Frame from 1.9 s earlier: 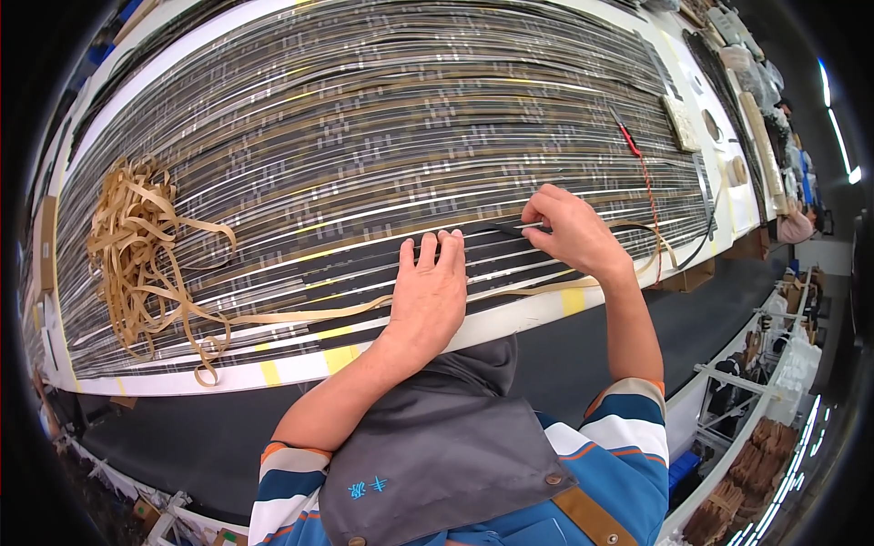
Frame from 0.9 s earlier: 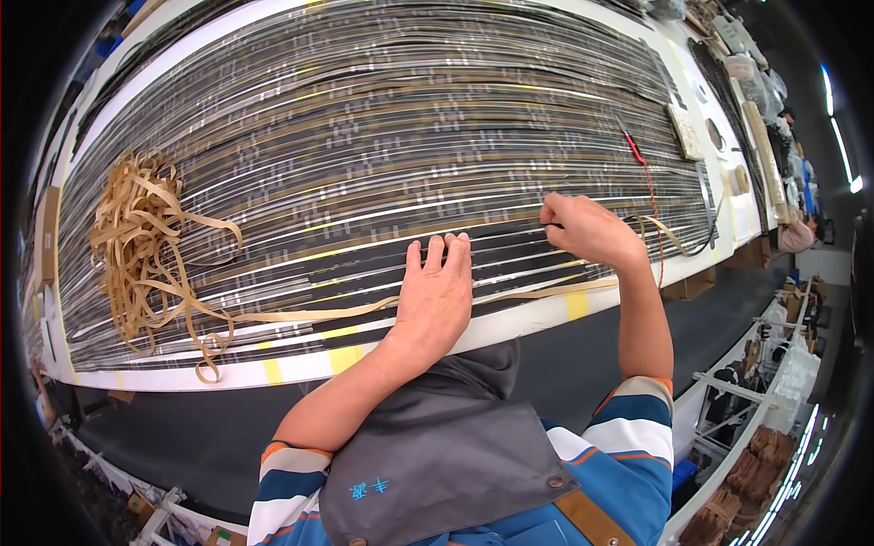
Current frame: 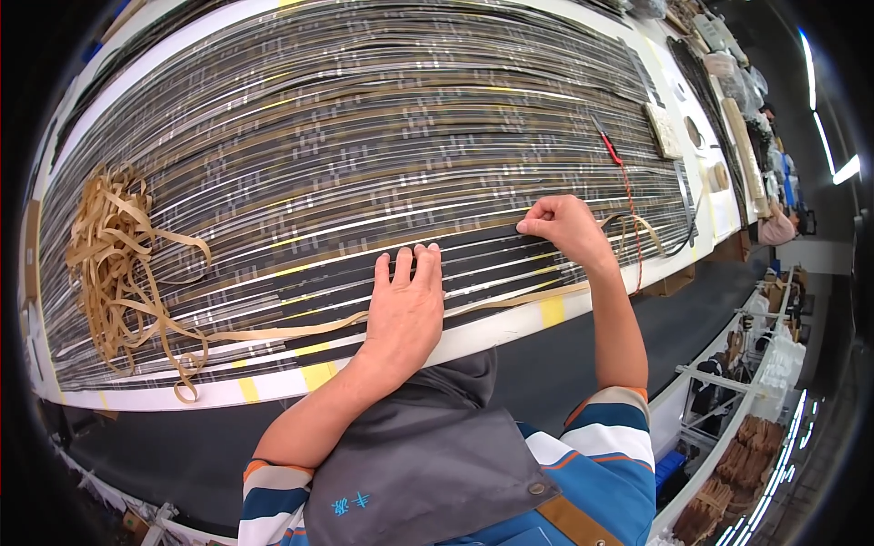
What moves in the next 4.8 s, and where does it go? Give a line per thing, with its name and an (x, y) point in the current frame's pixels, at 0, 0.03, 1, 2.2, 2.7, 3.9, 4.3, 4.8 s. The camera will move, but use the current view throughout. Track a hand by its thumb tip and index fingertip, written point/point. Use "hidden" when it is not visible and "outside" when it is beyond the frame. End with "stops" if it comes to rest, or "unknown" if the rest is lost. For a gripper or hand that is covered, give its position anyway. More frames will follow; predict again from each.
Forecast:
long black adhesive strip: (523, 228) (524, 228) (520, 231) (520, 219) (538, 211) (563, 236) (555, 237) (566, 233)
tan backing paper strip: (498, 303) (498, 303) (498, 303) (498, 303) (498, 303) (386, 282) (530, 281) (534, 300)
right hand: (520, 227)/(529, 229) (519, 227)/(529, 229) (517, 227)/(527, 228) (516, 217)/(529, 215) (540, 224)/(555, 211) (583, 262)/(595, 261) (601, 278)/(609, 279) (564, 241)/(574, 221)

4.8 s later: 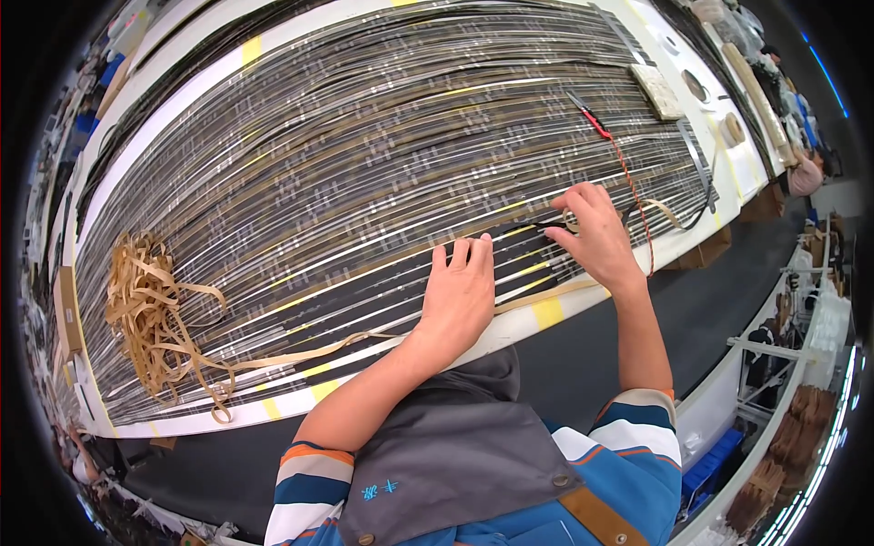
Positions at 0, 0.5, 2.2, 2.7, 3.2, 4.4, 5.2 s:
long black adhesive strip: (553, 224) (553, 222) (561, 219) (551, 212) (550, 213) (548, 200) (542, 207)
left hand: (480, 278)/(483, 235) (479, 281)/(482, 236) (479, 281)/(482, 236) (479, 280)/(482, 235) (480, 282)/(483, 237) (540, 248)/(539, 218) (535, 251)/(536, 217)
right hand: (554, 232)/(560, 210) (557, 225)/(561, 221) (558, 227)/(564, 217) (549, 210)/(553, 210) (549, 213)/(551, 212) (553, 200)/(557, 196) (547, 199)/(553, 195)

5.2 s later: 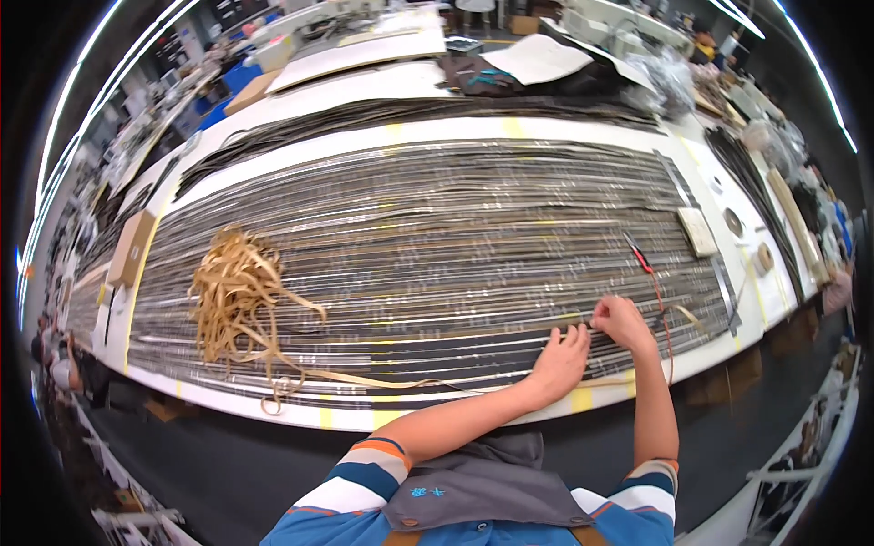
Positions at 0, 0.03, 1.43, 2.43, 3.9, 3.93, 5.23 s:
red-handled thread snips: (639, 255) (639, 255) (678, 275) (606, 355) (594, 342) stops
long black adhesive strip: (591, 325) (590, 324) (591, 335) (602, 338) (605, 330) stops
left hand: (579, 359)/(585, 332) (577, 359)/(583, 331) (551, 364)/(561, 345) (592, 327)/(598, 322) (600, 325)/(598, 323) stops
right hand: (596, 319)/(601, 317) (594, 316)/(600, 314) (677, 267)/(672, 262) (601, 364)/(613, 362) (581, 347)/(592, 345) (580, 347)/(591, 345) (589, 341)/(595, 344)

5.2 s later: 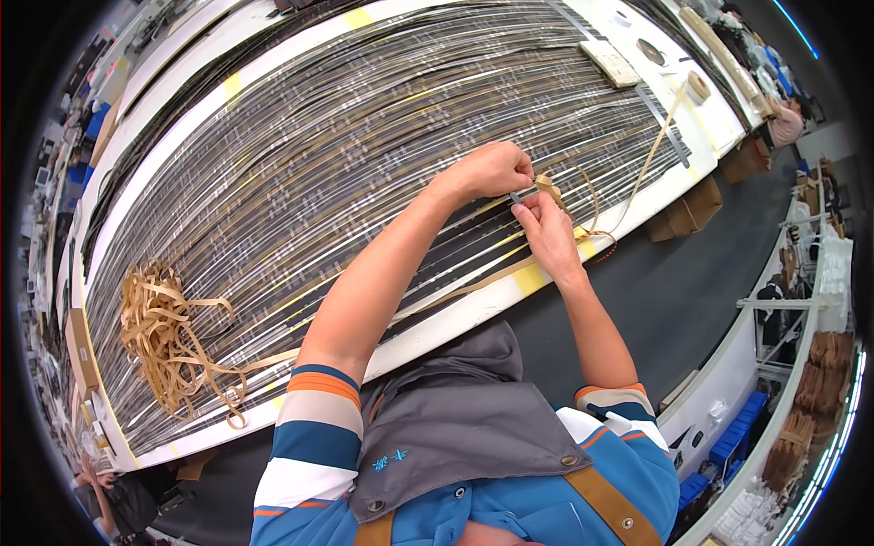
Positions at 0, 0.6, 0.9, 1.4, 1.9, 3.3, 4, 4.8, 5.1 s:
red-handled thread snips: (526, 201) (527, 203) (567, 207) (556, 86) (539, 114) stops
long black adhesive strip: (534, 184) (537, 182) (534, 179) (510, 202) (513, 247) (364, 338) (368, 312) (468, 216) (463, 212)
tan backing paper strip: (492, 277) (492, 277) (492, 277) (490, 279) (528, 254) (470, 329) (265, 355) (243, 365) (231, 348)
left hand: (526, 185)/(523, 184) (531, 182)/(528, 180) (532, 183)/(526, 183) (508, 213)/(496, 218) (488, 279)/(486, 278) (346, 336)/(341, 313) (402, 348)/(410, 307) (248, 350)/(257, 347) (188, 380)/(192, 379)
right hand: (516, 207)/(525, 208) (518, 210)/(524, 212) (562, 208)/(552, 204) (544, 83)/(552, 82) (515, 208)/(505, 195) (383, 360)/(384, 349) (369, 333)/(370, 321) (513, 196)/(514, 197) (586, 212)/(591, 187)

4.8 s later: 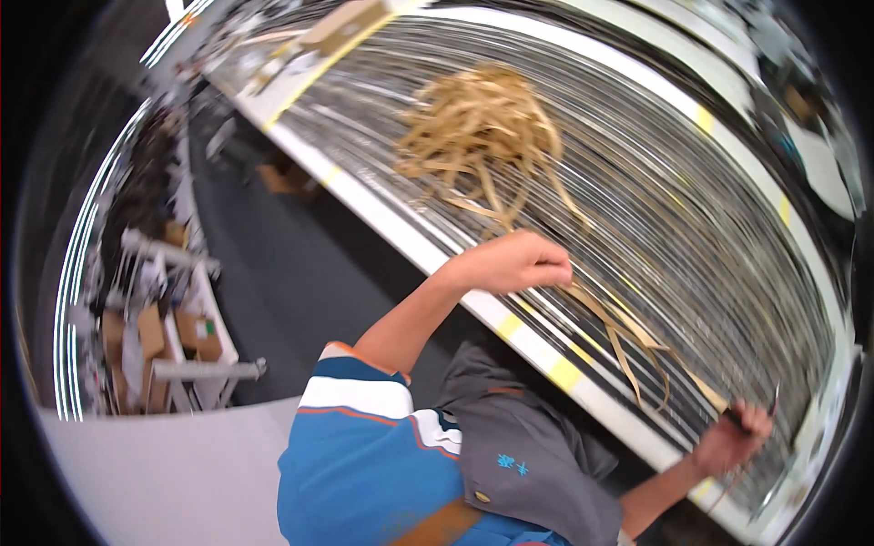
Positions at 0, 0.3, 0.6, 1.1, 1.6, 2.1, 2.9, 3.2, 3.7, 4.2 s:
long black adhesive strip: (735, 415) (747, 418) (705, 481) (682, 399) (616, 351) (617, 363) (647, 321) (649, 306) (630, 300) (634, 300)
tan backing paper strip: (615, 317) (544, 249) (521, 224) (545, 261) (525, 250) stops
left hand: (565, 279)/(562, 282) (451, 193)/(448, 195) (392, 158)/(386, 159) (526, 225)/(532, 211) (605, 360)/(603, 341) (607, 361)/(597, 357) (572, 287)/(574, 284) (578, 288)/(582, 283) stops
right hand: (758, 437)/(754, 436) (772, 481)/(778, 474) unknown

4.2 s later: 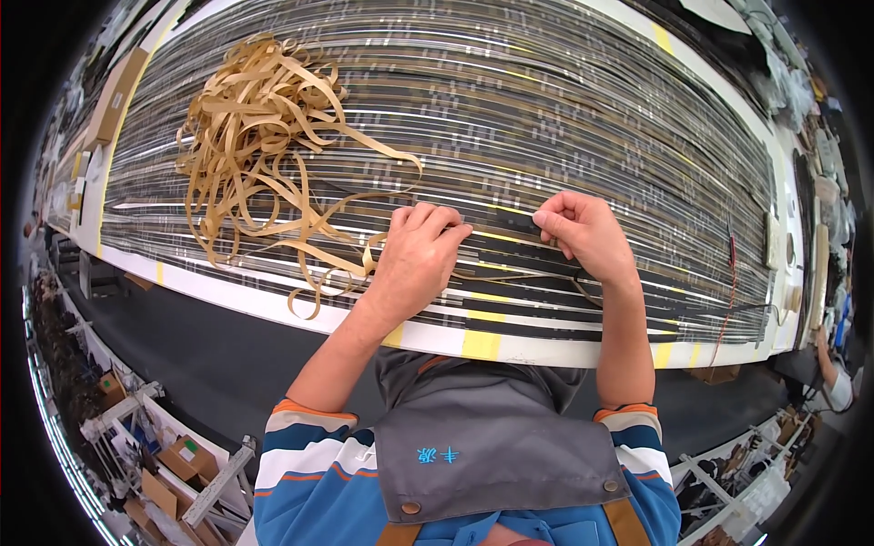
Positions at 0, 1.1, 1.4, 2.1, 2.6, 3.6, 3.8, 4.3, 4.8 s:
long black adhesive strip: (533, 222) (515, 229) (513, 230) (528, 229) (569, 245) (550, 233) (606, 269) stops
left hand: (453, 242)/(465, 230) (452, 242)/(469, 227) (448, 247)/(474, 227) (427, 249)/(459, 223) (436, 252)/(471, 226) (456, 259)/(483, 234) (523, 277)/(547, 250) (520, 266)/(541, 237) (516, 269)/(541, 236)
right hand: (536, 215)/(539, 224) (515, 227)/(519, 236) (514, 228)/(519, 237) (534, 238)/(539, 236) (570, 244)/(575, 248) (551, 232)/(557, 229) (553, 229)/(551, 226) (547, 228)/(548, 223) (542, 232)/(551, 222)

